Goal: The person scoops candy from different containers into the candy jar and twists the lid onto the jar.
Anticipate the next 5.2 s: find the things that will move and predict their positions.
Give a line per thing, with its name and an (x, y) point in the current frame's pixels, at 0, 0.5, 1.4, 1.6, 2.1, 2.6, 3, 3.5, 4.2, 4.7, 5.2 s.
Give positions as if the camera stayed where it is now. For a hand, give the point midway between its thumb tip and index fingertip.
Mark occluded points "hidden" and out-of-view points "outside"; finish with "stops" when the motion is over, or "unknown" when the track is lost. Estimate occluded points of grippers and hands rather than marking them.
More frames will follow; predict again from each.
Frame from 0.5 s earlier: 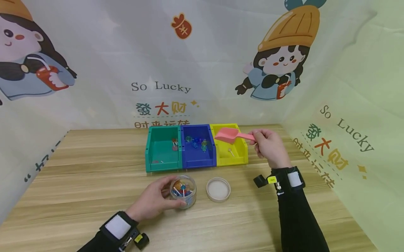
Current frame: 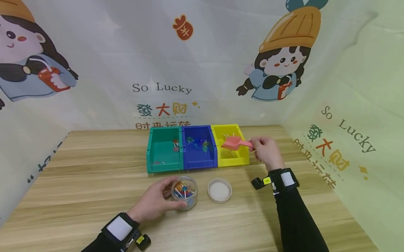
pink plastic scoop: (236, 143) (236, 152) stops
round white jar lid: (220, 190) (220, 190) (220, 190) (220, 190) (220, 190) (219, 191) (218, 177) (216, 172) (186, 184) (183, 188) (183, 188)
right hand: (242, 140) (241, 148) (255, 145) (243, 145) (214, 172) (210, 186) (209, 172) (212, 167) (183, 186) (178, 192) (181, 190)

